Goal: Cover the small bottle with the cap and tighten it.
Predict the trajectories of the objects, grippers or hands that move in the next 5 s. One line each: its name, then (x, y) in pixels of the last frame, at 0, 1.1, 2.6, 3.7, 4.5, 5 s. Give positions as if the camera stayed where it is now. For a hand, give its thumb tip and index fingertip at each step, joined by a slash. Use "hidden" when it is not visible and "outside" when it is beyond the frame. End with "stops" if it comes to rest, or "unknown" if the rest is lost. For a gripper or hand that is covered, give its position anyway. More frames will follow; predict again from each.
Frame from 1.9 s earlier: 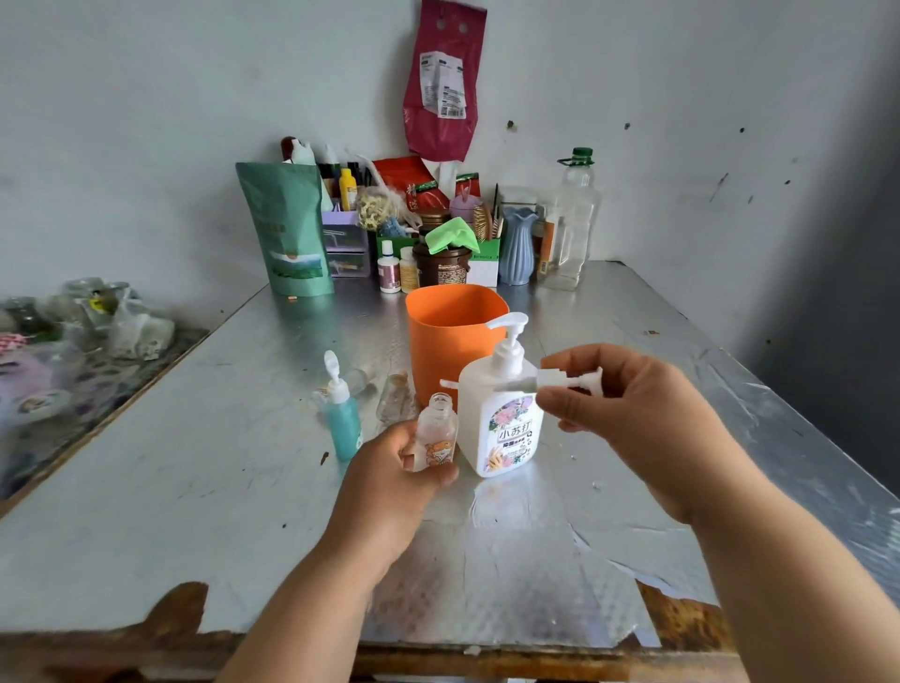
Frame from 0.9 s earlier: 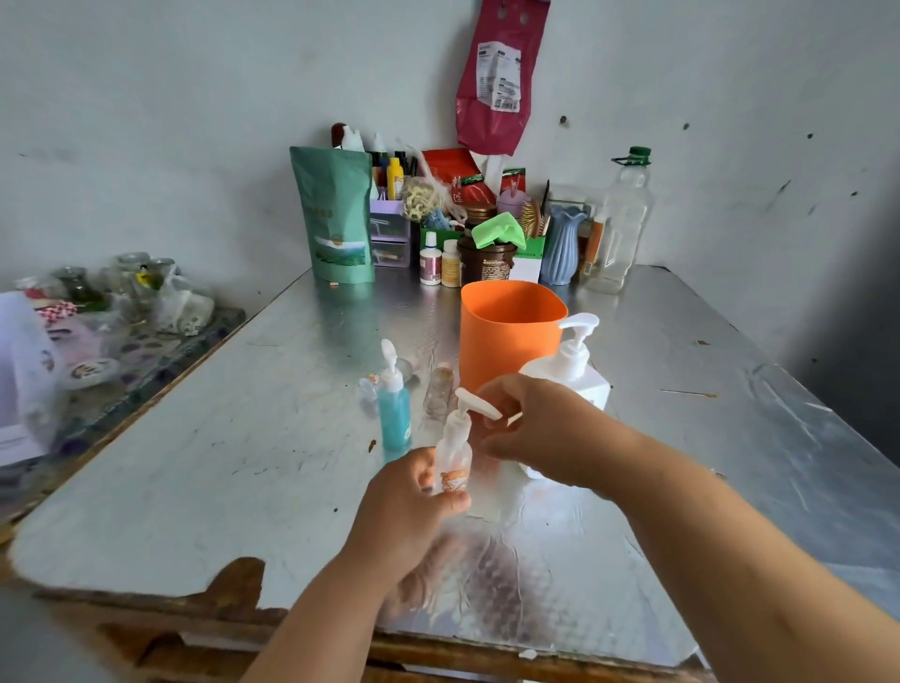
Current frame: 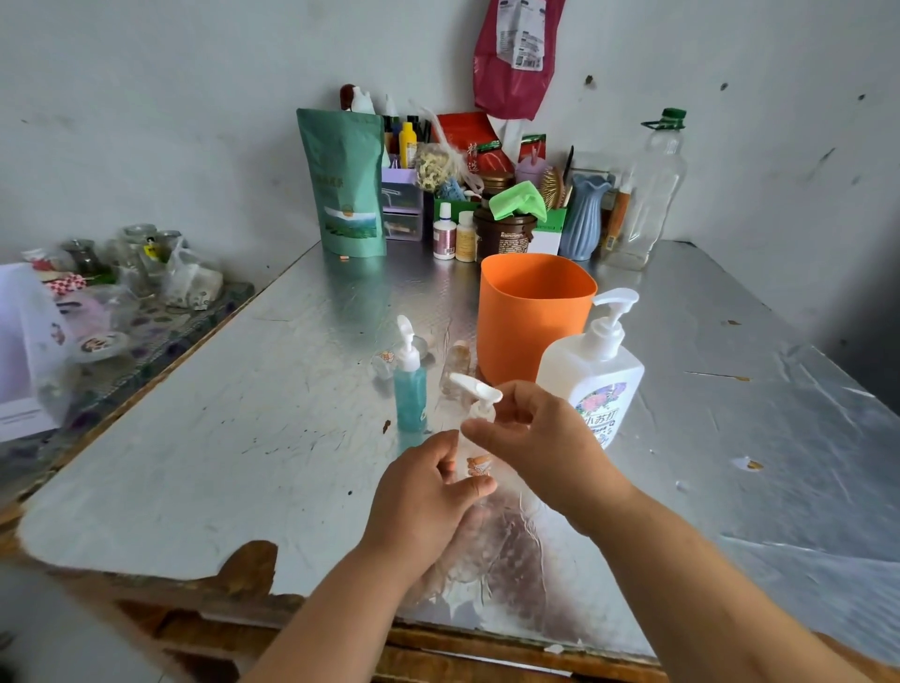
left hand: (493, 463)/(466, 470) (496, 464)/(472, 461) (497, 463)/(473, 451) stops
right hand: (463, 418)/(477, 405) (467, 421)/(479, 409) (457, 433)/(485, 405) (455, 421)/(477, 406) (443, 415)/(488, 422) (447, 419)/(479, 402)

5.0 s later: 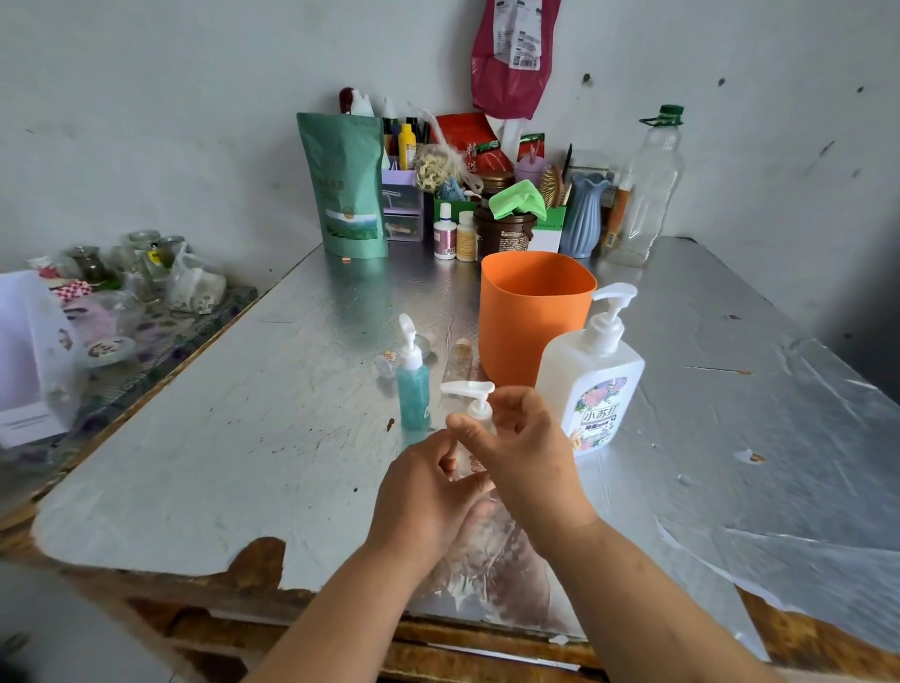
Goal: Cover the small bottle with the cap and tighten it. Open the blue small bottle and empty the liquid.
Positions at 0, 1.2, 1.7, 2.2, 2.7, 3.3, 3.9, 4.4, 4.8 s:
small clear bottle with orange sticker: (470, 459) (472, 443) (479, 454) (479, 456) (456, 444) (353, 410) stops
small white pump cap: (477, 399) (478, 393) (489, 400) (490, 397) (457, 391) (344, 359) stops
small blue bottle: (413, 396) (413, 396) (413, 396) (413, 396) (413, 396) (413, 396) (413, 396) (413, 388) (483, 417)
small white pump cap: (411, 345) (411, 345) (411, 345) (411, 345) (411, 345) (411, 345) (411, 345) (410, 346) (491, 364)
left hand: (500, 452)/(474, 448) (498, 453)/(476, 454) (507, 470)/(486, 456) (509, 462)/(478, 461) (493, 454)/(454, 431) (379, 417)/(352, 418) (396, 425)/(353, 396) (452, 400)/(382, 352) (505, 417)/(487, 405)
right hand: (450, 415)/(481, 398) (487, 392)/(486, 396) (478, 419)/(482, 408) (482, 414)/(484, 401) (511, 415)/(508, 403) (478, 414)/(478, 407) (480, 422)/(485, 407) (497, 433)/(497, 416) (503, 418)/(511, 402)

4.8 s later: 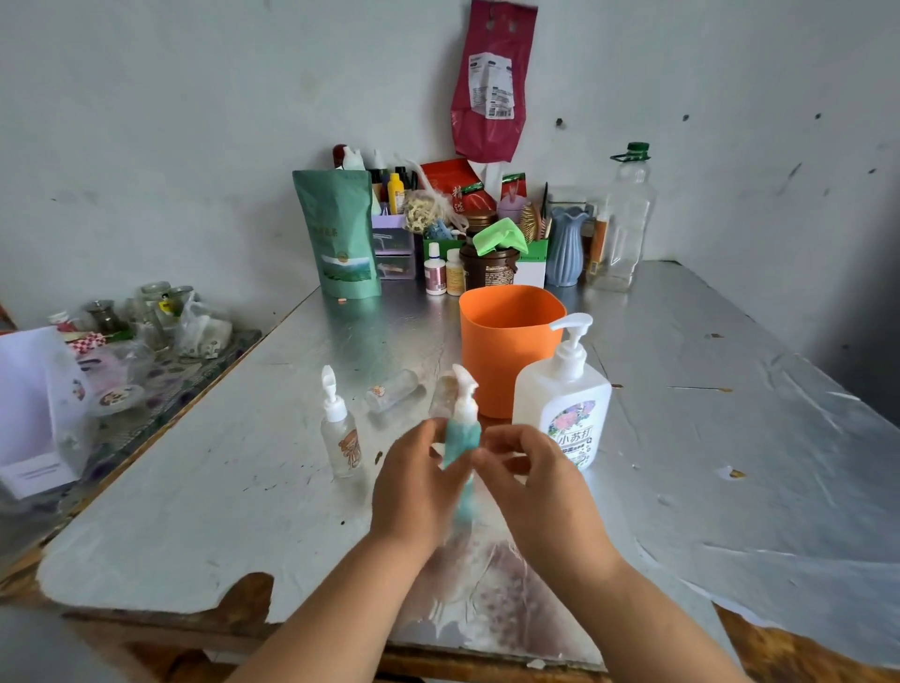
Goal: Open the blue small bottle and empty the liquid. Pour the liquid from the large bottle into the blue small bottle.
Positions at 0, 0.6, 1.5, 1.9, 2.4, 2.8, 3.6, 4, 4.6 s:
small blue bottle: (461, 445) (486, 486) (483, 490) (483, 490) (483, 489) (487, 484) (489, 483) (479, 452) (523, 356)
small white pump cap: (465, 394) (484, 438) (488, 432) (488, 437) (492, 430) (577, 375) (580, 483) (596, 487) (596, 487)
left hand: (481, 444)/(465, 434) (508, 493)/(507, 476) (510, 493)/(507, 468) (510, 492)/(505, 456) (509, 495)/(504, 464) (507, 495)/(494, 456) (510, 505)/(490, 452) (509, 465)/(488, 430) (538, 369)/(525, 338)
right hand: (475, 445)/(484, 430) (468, 454)/(486, 402) (470, 452)/(488, 409) (468, 453)/(484, 440) (469, 453)/(487, 422) (559, 382)/(554, 370) (575, 496)/(594, 509) (624, 368)/(619, 376) (566, 296)/(562, 321)

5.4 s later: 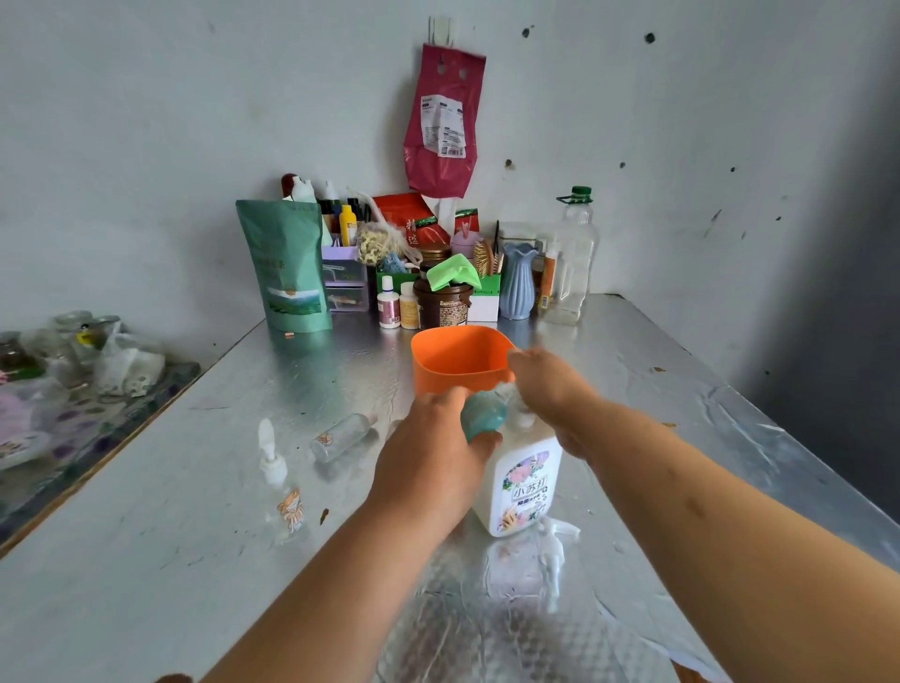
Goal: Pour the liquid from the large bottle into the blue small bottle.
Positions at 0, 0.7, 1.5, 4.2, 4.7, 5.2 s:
left hand: (501, 425)/(480, 392) (483, 421)/(470, 386) stops

